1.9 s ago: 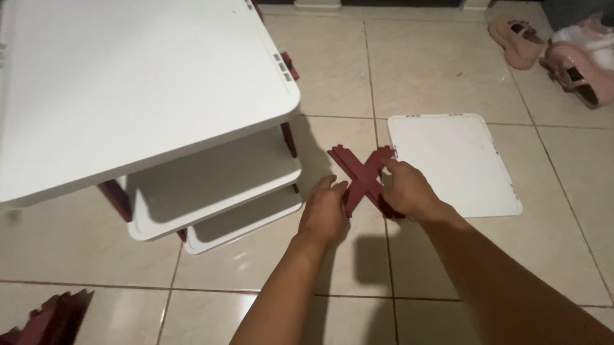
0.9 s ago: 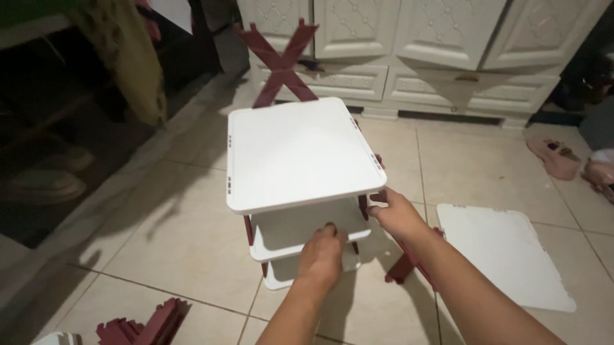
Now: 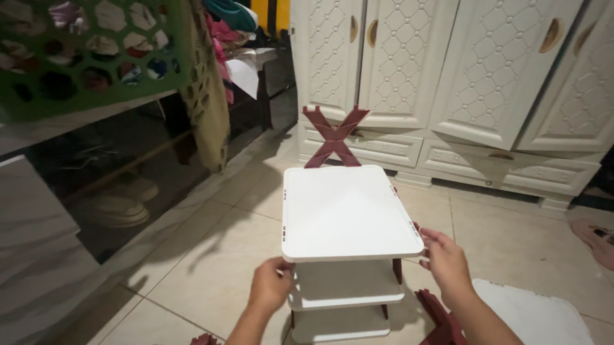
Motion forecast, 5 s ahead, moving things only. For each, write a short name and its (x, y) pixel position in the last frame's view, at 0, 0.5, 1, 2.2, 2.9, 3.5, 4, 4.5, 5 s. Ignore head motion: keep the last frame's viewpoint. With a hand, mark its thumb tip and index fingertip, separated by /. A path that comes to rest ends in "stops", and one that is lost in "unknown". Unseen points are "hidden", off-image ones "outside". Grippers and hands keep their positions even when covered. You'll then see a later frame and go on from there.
maroon X-shaped brace: (334, 140) (334, 140) (334, 140) (334, 140) (334, 140) (334, 167) (333, 168) (341, 168) (333, 151)
white plastic shelf panel: (346, 211) (347, 211) (349, 226) (353, 246) (348, 267) stops
left hand: (287, 272)/(290, 267) (294, 226)/(284, 212) (286, 227)/(280, 236) (301, 219)/(286, 202) (291, 212)/(285, 194) (292, 216)/(289, 199) stops
right hand: (430, 240)/(419, 230) (412, 234)/(411, 222) (415, 234)/(420, 245) (396, 225)/(398, 221) (362, 213)/(364, 204) (308, 203)/(300, 195) (306, 199)/(299, 194) (339, 199)/(356, 184) (336, 184)/(353, 177)

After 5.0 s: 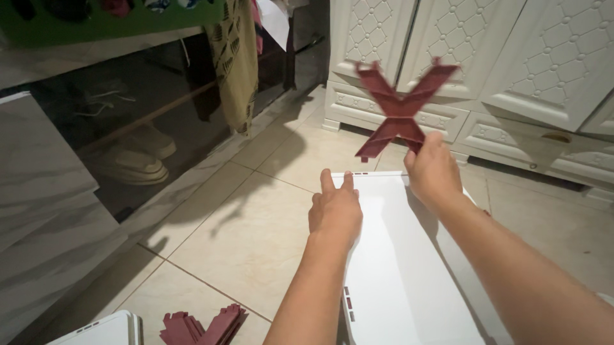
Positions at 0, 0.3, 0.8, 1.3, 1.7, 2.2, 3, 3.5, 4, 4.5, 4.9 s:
maroon X-shaped brace: (400, 114) (432, 111) (559, 140) outside outside outside (549, 306) (528, 314) (523, 318) (545, 314) (543, 337)
left hand: (353, 193)/(347, 173) (356, 194)/(348, 176) (432, 214)/(420, 184) outside outside (611, 285)/(612, 285) (547, 339)/(534, 313) (516, 336)/(510, 325) outside/(517, 329) (569, 336)/(569, 312) (608, 328)/(600, 320)
right hand: (405, 154)/(426, 147) (428, 152)/(451, 151) (542, 183)/(546, 176) (613, 246)/outside outside outside (567, 341)/(568, 330) outside/(551, 339) (549, 344)/(546, 328) (570, 310)/(564, 298) (593, 308)/(585, 284)

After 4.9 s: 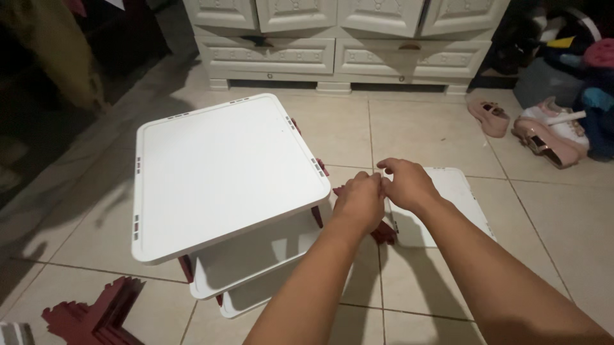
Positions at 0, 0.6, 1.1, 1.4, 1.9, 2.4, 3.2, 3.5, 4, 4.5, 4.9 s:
white plastic shelf panel: (224, 174) (224, 174) (224, 174) (224, 174) (224, 174) (242, 159) (234, 146) (237, 144) (230, 139) (227, 145) (235, 149)
left hand: (379, 193)/(378, 190) (334, 223)/(319, 204) (324, 178)/(320, 163) (314, 192)/(304, 177) (356, 225)/(346, 227) (145, 149)/(148, 128) (172, 205)/(151, 171) (160, 208)/(147, 179) (156, 204)/(151, 172) (120, 165)/(136, 160) (132, 151)/(137, 148)
right hand: (383, 182)/(381, 165) (347, 182)/(341, 166) (318, 184)/(316, 149) (315, 180)/(313, 148) (332, 161)/(324, 146) (281, 134)/(280, 119) (187, 228)/(131, 191) (180, 211)/(136, 186) (150, 200)/(108, 174) (177, 225)/(128, 185) (276, 134)/(287, 110)

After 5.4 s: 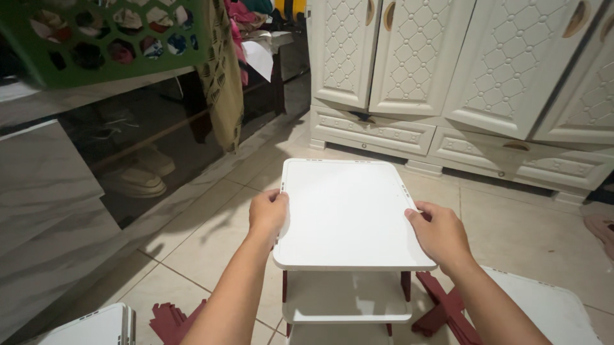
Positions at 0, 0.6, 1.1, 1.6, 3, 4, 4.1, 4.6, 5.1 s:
white plastic shelf panel: (349, 211) (370, 200) (457, 216) (536, 232) (551, 315) (555, 328) stops
left hand: (285, 194)/(284, 192) (305, 186)/(306, 183) (386, 199)/(384, 186) (459, 210)/(465, 206) (507, 319)/(499, 311) (505, 310)/(507, 288) (507, 306)/(511, 284) (505, 282)/(510, 260) (478, 228)/(482, 207)
right hand: (409, 211)/(414, 204) (440, 206)/(438, 196) (546, 227)/(542, 215) outside outside (577, 299)/(572, 280) (572, 294)/(564, 274) (550, 295)/(535, 269) (485, 278)/(471, 252)

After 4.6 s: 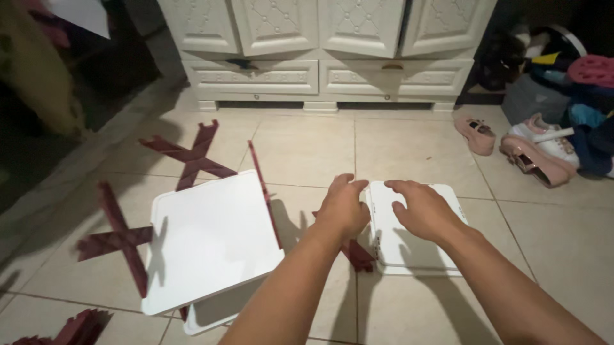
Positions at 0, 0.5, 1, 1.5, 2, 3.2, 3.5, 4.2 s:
maroon X-shaped brace: (263, 190) (263, 190) (263, 190) (275, 195) (277, 192) (276, 195) (274, 196) (280, 190)
left hand: (358, 205)/(364, 182) (308, 161)/(312, 137) (246, 193)/(251, 176) (276, 249)/(267, 220) (287, 271)/(275, 218) (281, 278)/(269, 213) stops
right hand: (396, 205)/(386, 184) (337, 208)/(326, 185) (285, 219)/(283, 189) (271, 219)/(275, 203) (277, 218)/(291, 220) (272, 200)/(277, 208) (269, 200)/(275, 209) (272, 195)/(271, 194)

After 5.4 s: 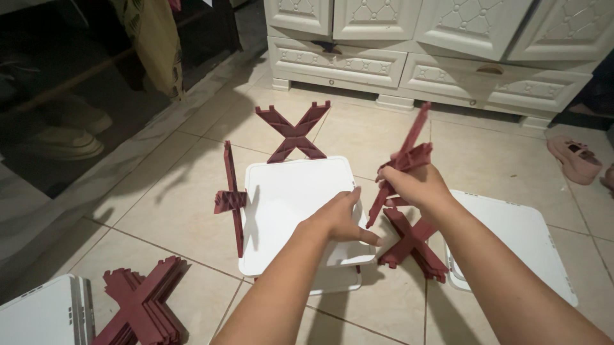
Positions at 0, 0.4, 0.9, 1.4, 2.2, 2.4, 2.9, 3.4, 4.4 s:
maroon X-shaped brace: (403, 163) (416, 180) (412, 186) (429, 207) (420, 235) (417, 240) (420, 236) (408, 240) (408, 240)
left hand: (377, 249)/(356, 188) (401, 237)/(401, 209) (402, 228)/(405, 209) (419, 240)/(419, 219) (403, 266)/(406, 235) (405, 268)/(409, 238) (419, 250)/(420, 216) (375, 221)/(377, 189) (244, 241)/(239, 231)
right hand: (383, 171)/(384, 168) (398, 184)/(408, 182) (425, 213)/(418, 198) (438, 234)/(438, 222) (433, 255)/(438, 252) (437, 247)/(442, 237) (436, 229)/(434, 222) (414, 211)/(412, 197) (331, 206)/(329, 192)

